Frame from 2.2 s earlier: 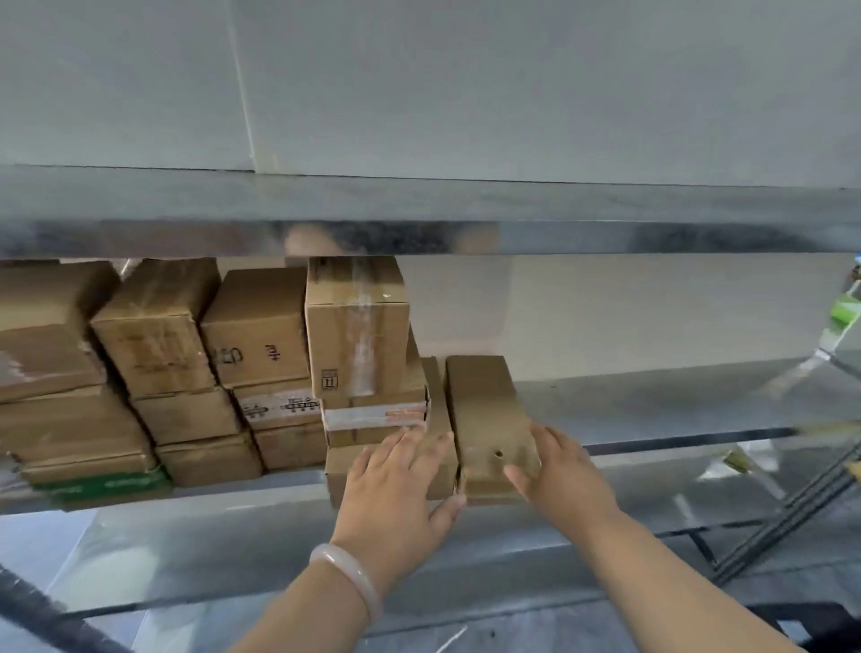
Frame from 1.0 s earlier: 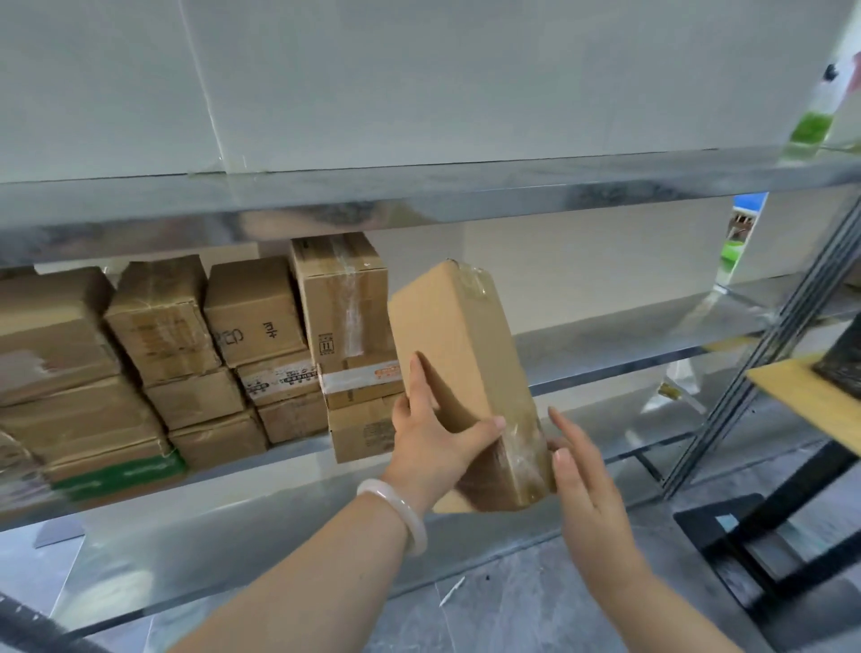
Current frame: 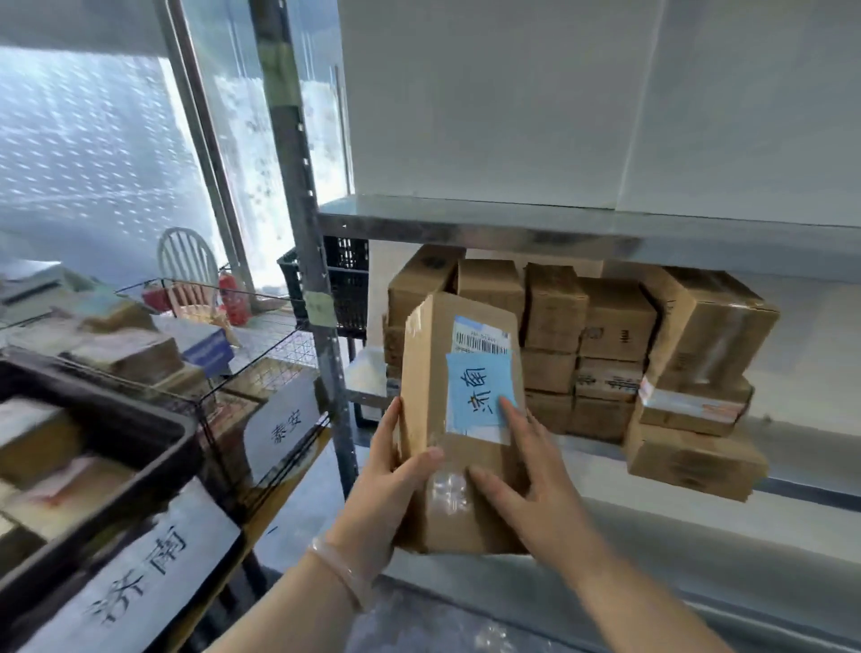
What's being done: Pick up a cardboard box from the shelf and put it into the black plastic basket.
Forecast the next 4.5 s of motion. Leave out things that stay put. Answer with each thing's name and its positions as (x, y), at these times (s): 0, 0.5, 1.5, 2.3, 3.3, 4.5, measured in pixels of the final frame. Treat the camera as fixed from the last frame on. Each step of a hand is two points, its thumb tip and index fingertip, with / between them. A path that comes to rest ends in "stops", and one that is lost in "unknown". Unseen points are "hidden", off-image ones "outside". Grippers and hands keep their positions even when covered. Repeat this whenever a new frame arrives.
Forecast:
long cardboard box with blue note: (461, 424) (230, 401) outside outside stops
left hand: (452, 459)/(414, 398) (200, 438)/(168, 396) outside outside (580, 431)/(566, 360) (707, 318)/(673, 286)
right hand: (472, 472)/(501, 393) (243, 442)/(262, 366) outside outside (603, 457)/(632, 368) (755, 308)/(743, 318)

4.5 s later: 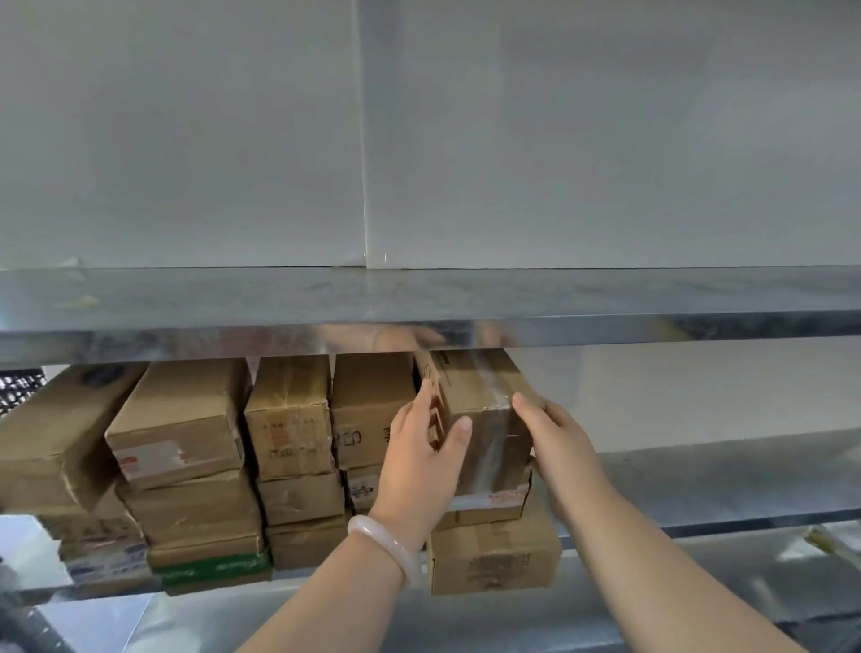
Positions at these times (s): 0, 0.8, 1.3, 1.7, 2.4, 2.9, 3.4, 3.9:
POP MART cardboard box with flower drawing: (478, 417) (621, 527) (580, 652) outside hidden hidden outside outside
left hand: (464, 419)/(428, 373) (661, 603)/(523, 498) outside/(511, 650) outside unknown
right hand: (515, 392)/(508, 401) (691, 636)/(702, 556) outside/(664, 573) outside unknown

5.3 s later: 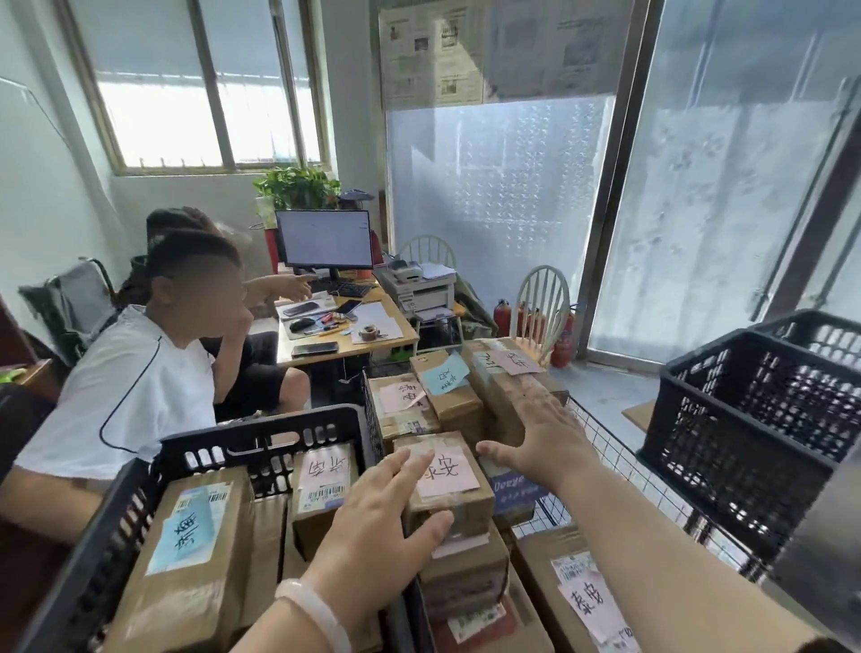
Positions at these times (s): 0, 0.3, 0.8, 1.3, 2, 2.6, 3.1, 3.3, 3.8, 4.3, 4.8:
left hand: (447, 506)/(428, 438) (481, 575)/(462, 472) unknown
right hand: (478, 442)/(508, 377) (519, 622)/(555, 481) unknown

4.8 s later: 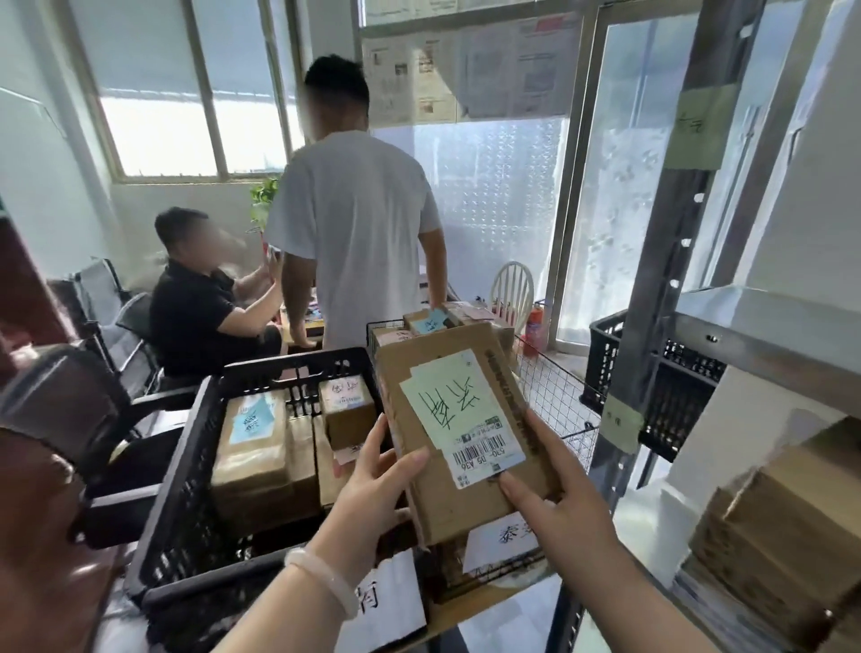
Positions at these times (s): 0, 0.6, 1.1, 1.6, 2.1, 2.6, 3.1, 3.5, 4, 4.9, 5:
cardboard box with white tape and green note: (464, 431) (438, 403) (431, 370) (380, 413) (296, 409) (260, 408) (252, 406) stops
left hand: (431, 451)/(392, 407) (368, 387)/(339, 388) (417, 416)/(389, 399) (344, 429)/(331, 416) (224, 396)/(205, 379) (196, 392)/(180, 364) (342, 392)/(343, 342) (690, 621)/(717, 508) unknown
right hand: (500, 478)/(525, 415) (494, 416)/(511, 378) (452, 399)/(482, 373) (406, 397)/(432, 364) (298, 397)/(321, 375) (253, 387)/(281, 377) (337, 412)/(372, 350) outside/(805, 552) unknown

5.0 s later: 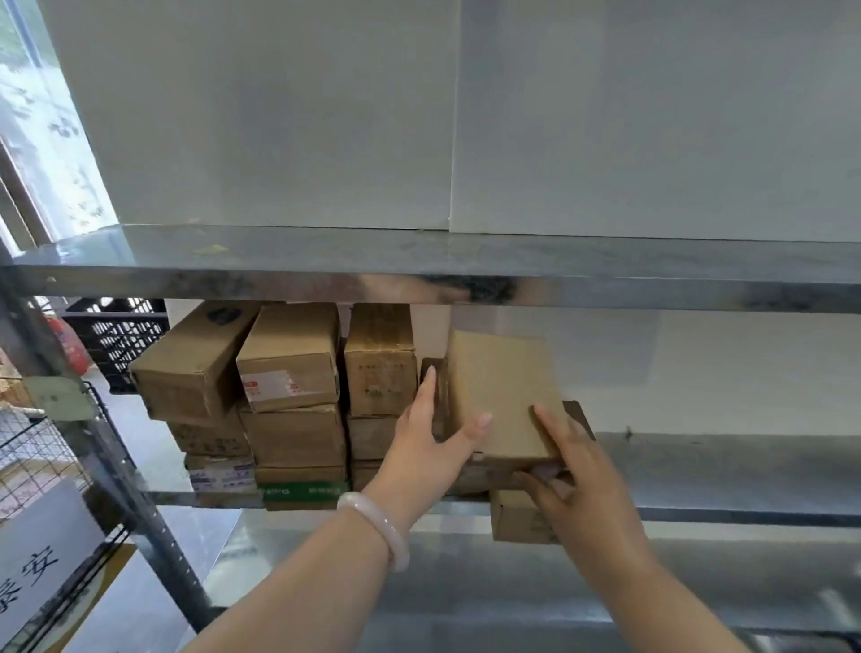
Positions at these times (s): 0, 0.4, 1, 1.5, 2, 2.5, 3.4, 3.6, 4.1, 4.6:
small cardboard box with black characters and pink note: (503, 404) (484, 423) (212, 465) outside outside outside hidden hidden hidden hidden
wide cardboard box with yellow tape: (531, 505) (531, 505) (531, 505) (531, 505) (531, 505) (531, 505) (531, 505) (531, 505) (531, 505) (560, 467)
left hand: (494, 417)/(438, 361) (465, 435)/(421, 383) (201, 485)/(190, 440) outside outside unknown
right hand: (516, 477)/(529, 405) (533, 482)/(538, 400) (237, 529)/(262, 426) outside outside outside (8, 539)/(55, 427) (257, 515)/(282, 417) (584, 483)/(608, 443) (600, 485)/(605, 479)

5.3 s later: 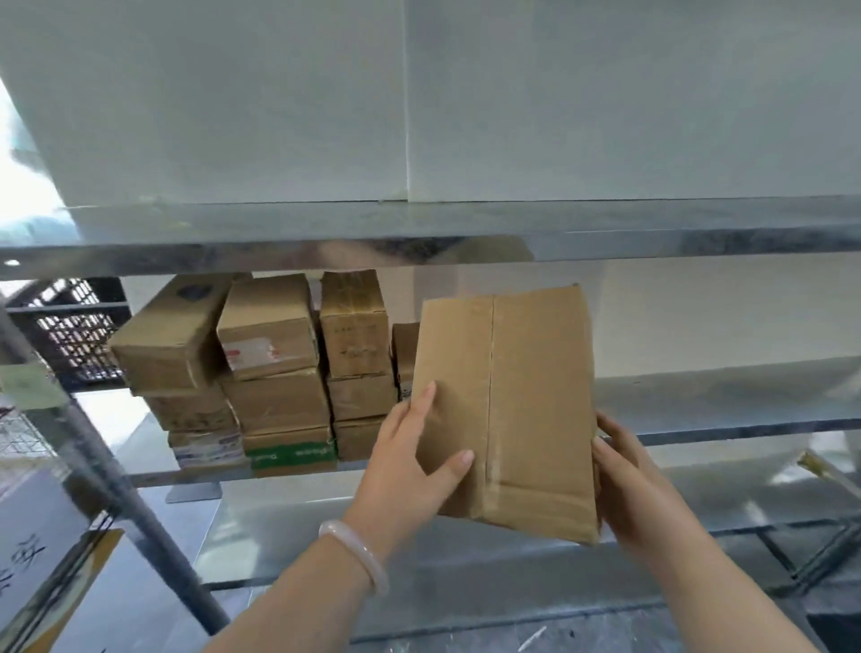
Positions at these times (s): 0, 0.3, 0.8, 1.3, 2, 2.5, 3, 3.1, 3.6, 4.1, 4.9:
wide cardboard box with yellow tape: (506, 411) (377, 462) outside outside outside outside outside outside outside outside hidden
left hand: (471, 451)/(433, 377) (390, 557)/(282, 404) outside unknown
right hand: (584, 440)/(581, 410) (422, 566)/(465, 420) outside outside outside outside outside outside outside outside (193, 461)/(208, 373)

